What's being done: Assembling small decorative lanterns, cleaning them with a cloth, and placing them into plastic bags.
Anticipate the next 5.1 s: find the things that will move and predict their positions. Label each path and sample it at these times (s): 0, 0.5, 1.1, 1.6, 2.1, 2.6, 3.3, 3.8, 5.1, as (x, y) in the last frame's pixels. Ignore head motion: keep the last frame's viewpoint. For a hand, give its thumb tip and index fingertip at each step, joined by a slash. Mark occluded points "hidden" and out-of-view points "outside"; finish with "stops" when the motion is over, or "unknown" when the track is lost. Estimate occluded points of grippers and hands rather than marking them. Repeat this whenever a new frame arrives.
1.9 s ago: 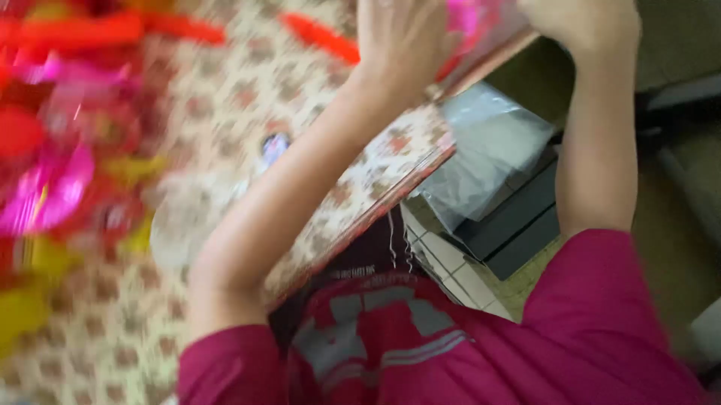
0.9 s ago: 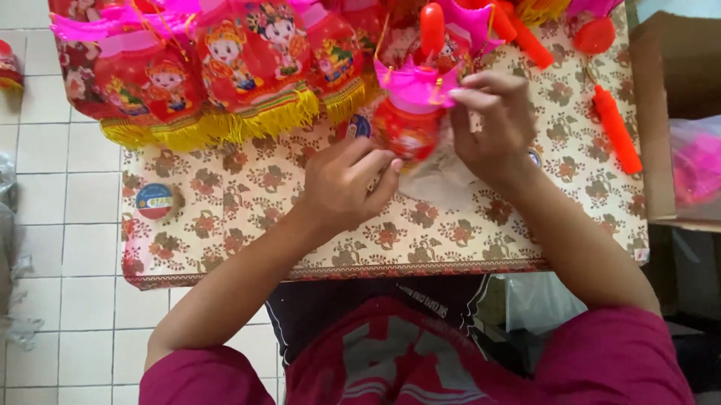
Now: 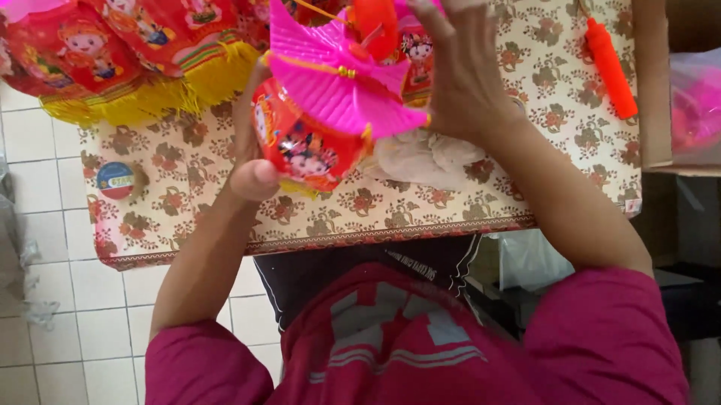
small red lantern with pink roof: (319, 118) (266, 143) (297, 166) (301, 150) (305, 157) (252, 137) stops
orange tube lantern handle: (438, 83) (385, 187) (479, 84) (513, 106) (491, 98) (434, 118) (404, 138) (424, 105) (403, 111)
left hand: (282, 167)/(289, 63) (368, 17)/(317, 13) (299, 214)/(302, 132) (307, 188)/(309, 120) (287, 168)/(315, 134) (407, 129)/(390, 99) (383, 149)/(374, 118) (351, 118)/(368, 94) (377, 130)/(371, 104)
right hand: (376, 118)/(410, 6) (400, 142)/(353, 104) (460, 91)/(453, 76) (511, 105)/(487, 94) (482, 94)/(468, 85) (435, 103)/(424, 104) (407, 156)/(412, 128) (489, 80)/(462, 94) (420, 127)/(412, 86)

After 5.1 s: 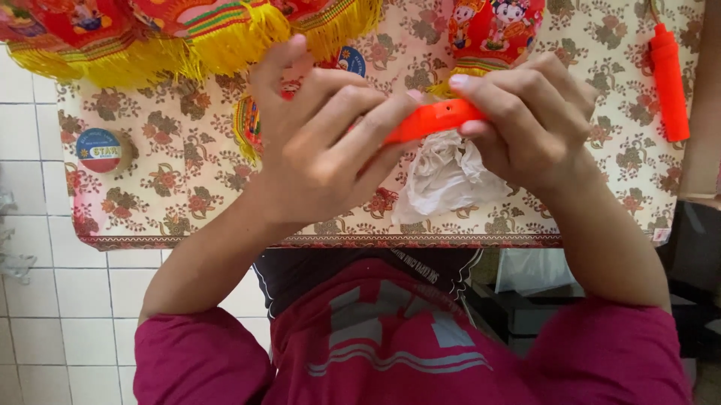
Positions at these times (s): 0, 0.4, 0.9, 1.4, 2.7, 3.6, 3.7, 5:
orange tube lantern handle: (456, 114) (451, 119) (518, 79) (397, 184) (404, 163) (409, 154) stops
blue and white battery: (556, 131) (556, 131) (556, 131) (556, 131) (471, 199) hidden hidden hidden
blue and white battery: (556, 122) (556, 122) (556, 122) (556, 122) (556, 122) (556, 122) (551, 125) (462, 178)
left hand: (418, 132)/(412, 98) (422, 142)/(393, 119) (370, 117)/(374, 100) (416, 214)/(408, 150) (432, 179)/(417, 138) (430, 182)/(422, 128) (433, 179)/(421, 131) (444, 180)/(438, 126)
right hand: (465, 132)/(460, 79) (440, 141)/(453, 87) (512, 74)/(538, 77) (434, 207)/(422, 159) (501, 201)/(505, 212) (452, 212)/(454, 174) (487, 164)/(493, 138) (472, 190)/(487, 179)

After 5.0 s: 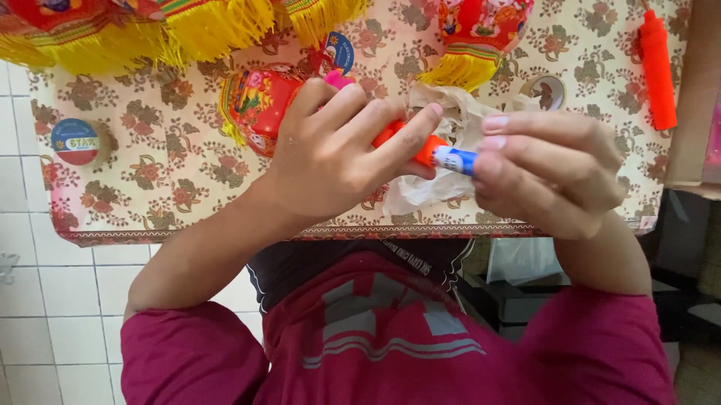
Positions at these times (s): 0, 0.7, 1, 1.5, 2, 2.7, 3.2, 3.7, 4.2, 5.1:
orange tube lantern handle: (408, 141) (436, 155) (481, 120) (524, 96) (472, 107) (470, 135) (466, 129) (464, 125) stops
blue and white battery: (460, 161) (456, 166) (525, 115) (548, 90) (428, 119) hidden hidden hidden hidden hidden
left hand: (441, 163)/(435, 108) (439, 215)/(442, 124) (400, 139)/(420, 77) (384, 162)/(425, 79) (410, 138)/(416, 94) (393, 131)/(425, 120) (396, 127)/(423, 114) (398, 130)/(417, 110) (393, 128)/(411, 98) (389, 129)/(412, 103)
right hand: (469, 173)/(484, 161) (425, 163)/(455, 115) (452, 136)/(478, 99) (528, 119)/(522, 85) (493, 100)/(472, 89) (499, 152)/(484, 121) (470, 148)/(472, 103) (449, 147)/(465, 110) (451, 111)/(460, 104) (451, 149)/(462, 107)

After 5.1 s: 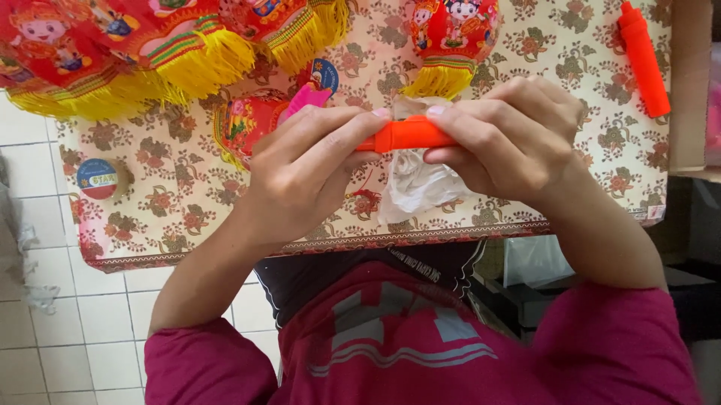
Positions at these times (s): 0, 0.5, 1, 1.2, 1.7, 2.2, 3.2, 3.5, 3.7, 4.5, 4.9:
small red lantern with pink roof: (255, 127) (255, 127) (255, 127) (255, 127) (255, 127) (437, 145) (399, 91) (403, 86) (393, 84) (384, 86) (366, 132)
orange tube lantern handle: (430, 132) (427, 132) (429, 142) (417, 137) (449, 127) (570, 64) (554, 66) (558, 67) (540, 69) (533, 73) (555, 39)
left hand: (364, 142)/(381, 116) (368, 143)/(381, 114) (378, 143)/(389, 124) (365, 139)/(384, 121) (331, 146)/(328, 87) (396, 219)/(379, 55) (349, 124)/(358, 37) (348, 119)/(364, 39) (342, 115)/(359, 47) (334, 115)/(349, 37) (370, 171)/(352, 93)
right hand: (424, 156)/(433, 115) (406, 143)/(425, 118) (438, 134)/(424, 132) (406, 170)/(406, 111) (468, 131)/(446, 124) (611, 49)/(547, 85) (586, 64)/(537, 43) (608, 43)/(534, 46) (555, 68)/(512, 18) (535, 66)/(503, 11) (570, 24)/(525, 62)

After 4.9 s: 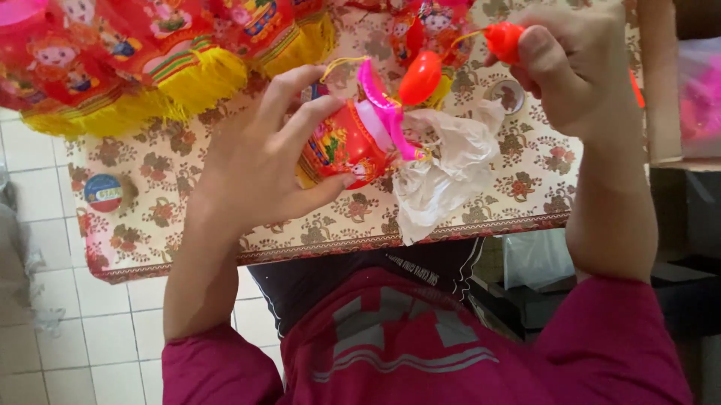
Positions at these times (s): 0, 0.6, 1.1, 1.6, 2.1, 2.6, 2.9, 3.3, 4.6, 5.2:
small red lantern with pink roof: (349, 137) (312, 156) (299, 219) stops
orange tube lantern handle: (516, 45) (460, 86) (424, 122) (417, 119) (436, 99) (431, 93) (414, 121) (422, 119) (417, 119) (417, 122)
left hand: (356, 174)/(336, 102) (313, 136)/(306, 120) (419, 122)/(397, 98) (396, 110)/(384, 90) (412, 124)/(397, 63) (380, 146)/(371, 63) (387, 139)/(375, 107) (387, 126)/(368, 105) (398, 123)/(377, 106) (400, 128)/(391, 90)
right hand: (525, 31)/(494, 67) (464, 90)/(437, 90) (427, 125)/(402, 109) (412, 139)/(410, 99) (426, 106)/(431, 76) (420, 104)/(426, 73) (394, 140)/(394, 101) (389, 131)/(404, 98) (400, 138)/(393, 89) (391, 130)/(403, 104)

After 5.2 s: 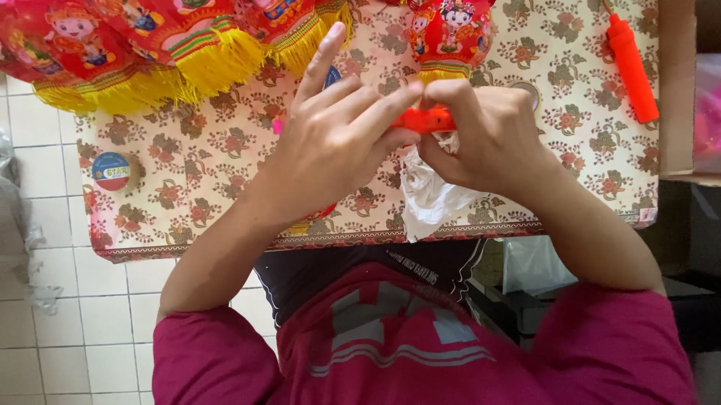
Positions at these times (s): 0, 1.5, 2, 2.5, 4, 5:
orange tube lantern handle: (437, 118) (443, 106) (434, 142) (416, 119) (443, 70) (411, 85)
blue and white battery: hidden (412, 98) (490, 139) (572, 61) hidden (538, 105)
left hand: (420, 123)/(414, 84) (395, 96)/(386, 104) (450, 160)/(416, 108) (437, 140)/(397, 106) (417, 135)/(377, 38) (380, 113)/(364, 85)
right hand: (410, 124)/(424, 98) (414, 98)/(419, 74) (443, 163)/(472, 120) (573, 41)/(586, 42) (482, 35)/(444, 57) (534, 11)/(484, 35)

